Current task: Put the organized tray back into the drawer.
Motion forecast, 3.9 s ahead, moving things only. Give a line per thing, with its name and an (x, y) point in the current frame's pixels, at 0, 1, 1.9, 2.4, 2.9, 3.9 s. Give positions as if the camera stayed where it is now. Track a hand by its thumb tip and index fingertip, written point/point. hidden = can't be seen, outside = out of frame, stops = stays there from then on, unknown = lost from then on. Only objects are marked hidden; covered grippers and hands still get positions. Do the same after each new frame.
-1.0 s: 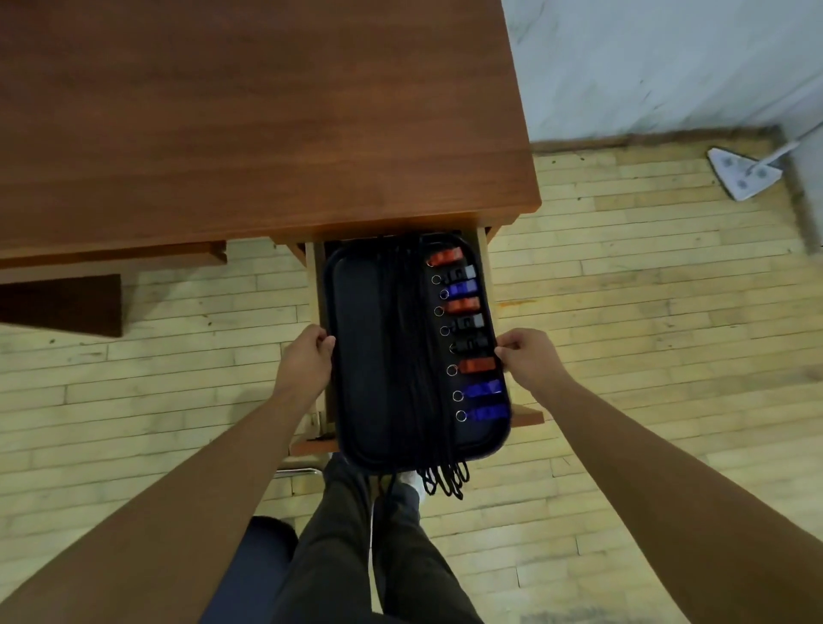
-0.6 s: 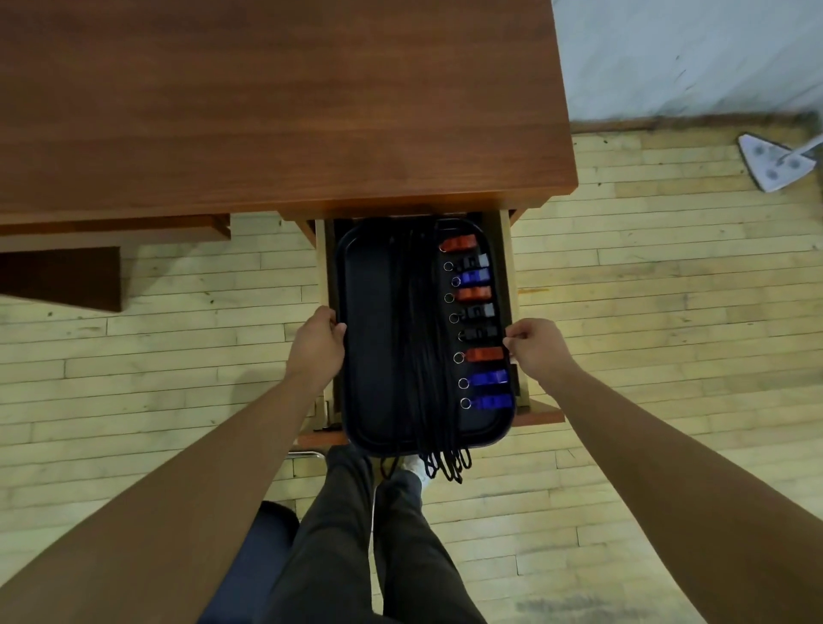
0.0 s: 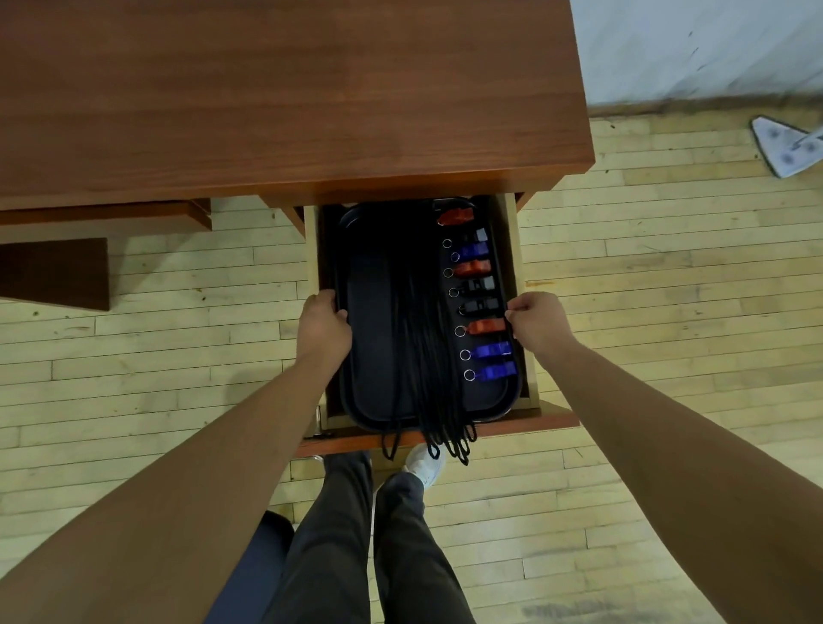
black tray of whistles with lanyards: (428, 314) (413, 298) (417, 302) (419, 310) (419, 310) hidden
wooden desk drawer: (435, 432) (435, 432) (435, 432) (435, 432) (431, 418) (413, 225)
left hand: (337, 310)/(337, 298) (355, 284)/(338, 277) (369, 321)/(362, 328) (373, 405)/(386, 429) (349, 402)/(365, 406) (334, 223)/(343, 226)
right hand: (512, 310)/(505, 309) (486, 286)/(466, 307) (492, 312)/(480, 324) (501, 400)/(478, 417) (511, 392)/(490, 402) (514, 199)/(476, 227)

